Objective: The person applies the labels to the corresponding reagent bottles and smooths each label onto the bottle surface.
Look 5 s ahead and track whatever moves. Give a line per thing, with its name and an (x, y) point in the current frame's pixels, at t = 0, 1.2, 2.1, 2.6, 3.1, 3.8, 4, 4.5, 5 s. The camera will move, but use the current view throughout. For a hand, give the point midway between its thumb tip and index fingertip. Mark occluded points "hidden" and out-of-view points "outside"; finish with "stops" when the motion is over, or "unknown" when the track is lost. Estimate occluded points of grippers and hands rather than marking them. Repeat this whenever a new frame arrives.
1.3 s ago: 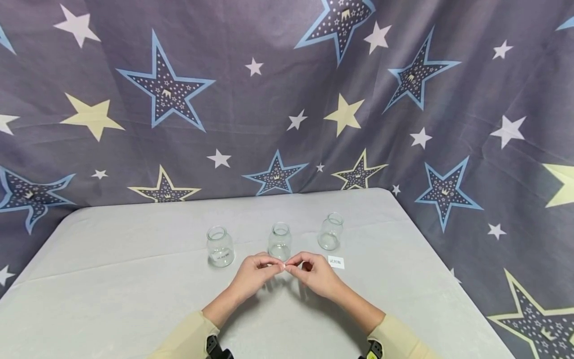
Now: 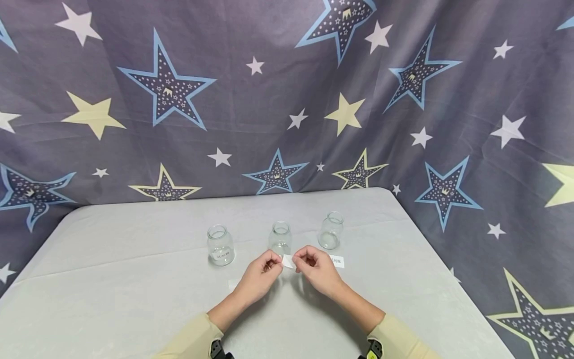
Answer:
clear adhesive label with handwriting: (291, 260) (300, 249) (303, 247) (301, 249) (299, 252) (298, 253) (297, 252) (291, 254) (286, 258)
white label backing paper: (287, 262) (289, 262) (288, 274) (287, 276) stops
left hand: (276, 265) (276, 272) (277, 280) (275, 283) (274, 286) (274, 276) (274, 268) (276, 259) (275, 255)
right hand: (288, 259) (302, 247) (306, 245) (304, 248) (302, 250) (300, 249) (298, 249) (292, 251) (287, 256)

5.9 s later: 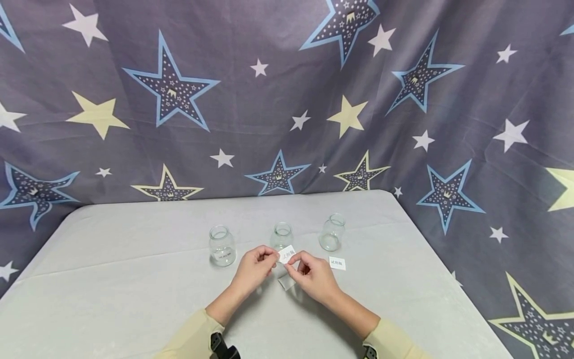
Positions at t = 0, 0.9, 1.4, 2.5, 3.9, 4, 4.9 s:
left hand: (272, 255) (274, 261) (272, 258) (271, 255) (267, 245) stops
right hand: (283, 266) (289, 259) (288, 258) (285, 254) (284, 243) stops

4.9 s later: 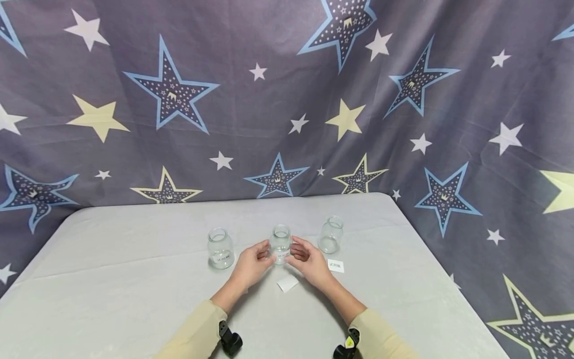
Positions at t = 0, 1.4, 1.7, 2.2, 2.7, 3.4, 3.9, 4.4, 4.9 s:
left hand: (266, 248) (266, 244) (265, 244) (269, 255) (295, 270) (318, 268) stops
right hand: (284, 247) (286, 245) (288, 246) (294, 251) (312, 253) (328, 259) stops

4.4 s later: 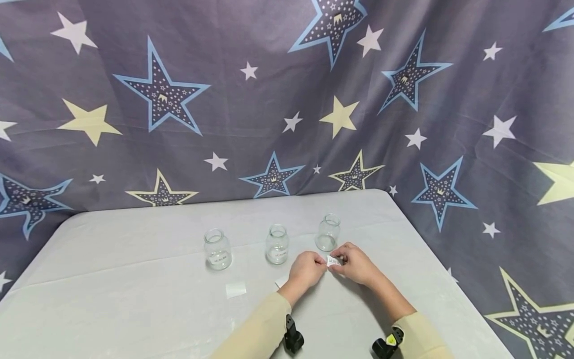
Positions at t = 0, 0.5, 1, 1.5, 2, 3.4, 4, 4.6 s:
white label backing paper: (333, 261) (331, 259) (327, 256) stops
right hand: (325, 261) (324, 258) (323, 256) (319, 259) (317, 258) (324, 253) (327, 252) (330, 249)

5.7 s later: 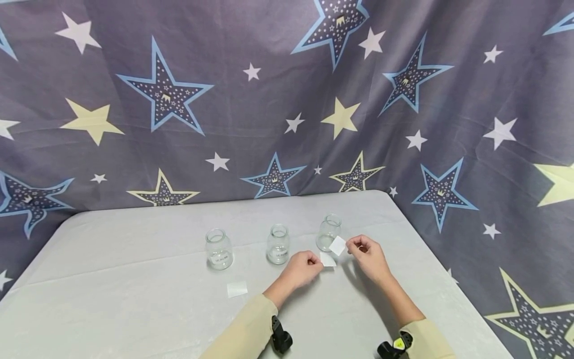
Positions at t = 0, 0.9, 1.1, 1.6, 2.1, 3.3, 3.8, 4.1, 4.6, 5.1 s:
clear adhesive label with handwriting: (338, 245) (334, 248) (333, 249) (328, 250) (325, 253) (325, 248) (325, 250) (326, 251) (330, 251) (331, 247)
left hand: (313, 266) (307, 271) (307, 271) (312, 257) (316, 250) (314, 250) (313, 251) (314, 251) (319, 251) (320, 250)
right hand: (342, 243) (338, 246) (336, 246) (331, 247) (324, 249) (318, 256) (324, 254) (328, 250) stops

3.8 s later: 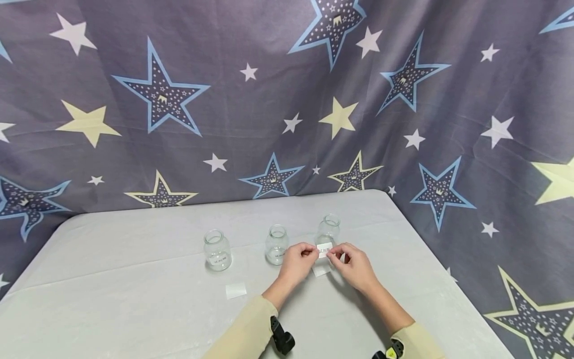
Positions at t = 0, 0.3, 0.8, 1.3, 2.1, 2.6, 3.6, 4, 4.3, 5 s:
left hand: (312, 251) (313, 252) (318, 251) (319, 250) (319, 245) (318, 245) (318, 245) (316, 243) (313, 237) (315, 234)
right hand: (323, 254) (327, 250) (329, 251) (332, 249) (332, 245) (332, 243) (333, 240) (331, 237) stops

